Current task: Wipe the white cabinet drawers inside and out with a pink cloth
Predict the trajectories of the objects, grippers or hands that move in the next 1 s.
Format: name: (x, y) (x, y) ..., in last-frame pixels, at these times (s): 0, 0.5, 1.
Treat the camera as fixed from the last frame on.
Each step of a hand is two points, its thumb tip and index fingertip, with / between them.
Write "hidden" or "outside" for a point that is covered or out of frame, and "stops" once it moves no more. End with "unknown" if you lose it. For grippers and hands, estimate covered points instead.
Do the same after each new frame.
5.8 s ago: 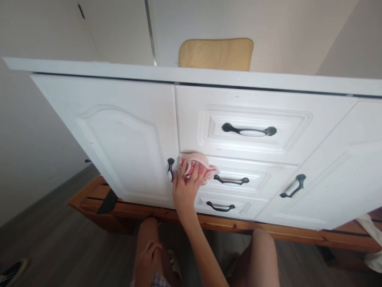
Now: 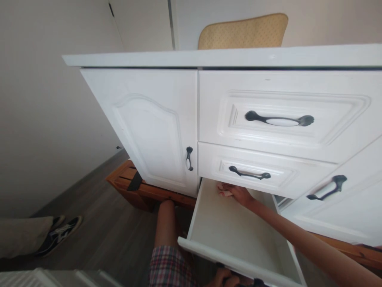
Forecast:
pink cloth: (226, 190) (244, 211) (265, 236)

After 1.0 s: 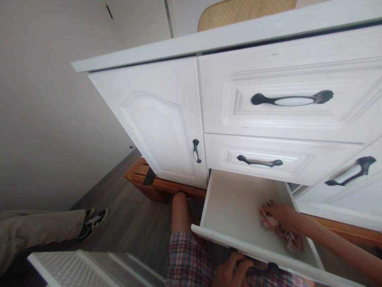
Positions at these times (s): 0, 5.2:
pink cloth: (278, 224) (233, 184)
right hand: (283, 227)/(263, 214) (237, 191)/(230, 183)

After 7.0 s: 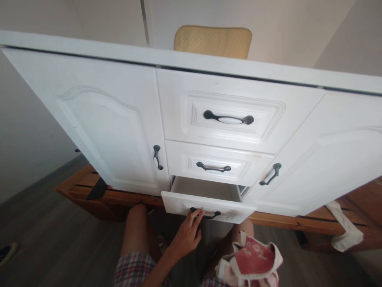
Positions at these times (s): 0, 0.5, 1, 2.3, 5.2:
pink cloth: (251, 261) (245, 237) (242, 219) (193, 201) (198, 202)
white drawer with black handle: (207, 207) (206, 193) stops
left hand: (196, 228)/(203, 210) (198, 211)/(204, 193) (197, 212)/(202, 192) (142, 210)/(134, 206) (143, 224)/(145, 218)

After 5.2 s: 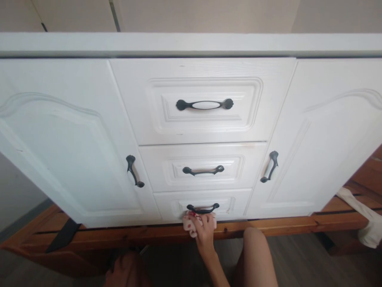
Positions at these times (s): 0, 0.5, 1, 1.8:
pink cloth: (194, 222) (238, 213) (180, 210) hidden
right hand: (193, 223)/(188, 217) (237, 212)/(246, 206) (190, 209)/(185, 198) unknown

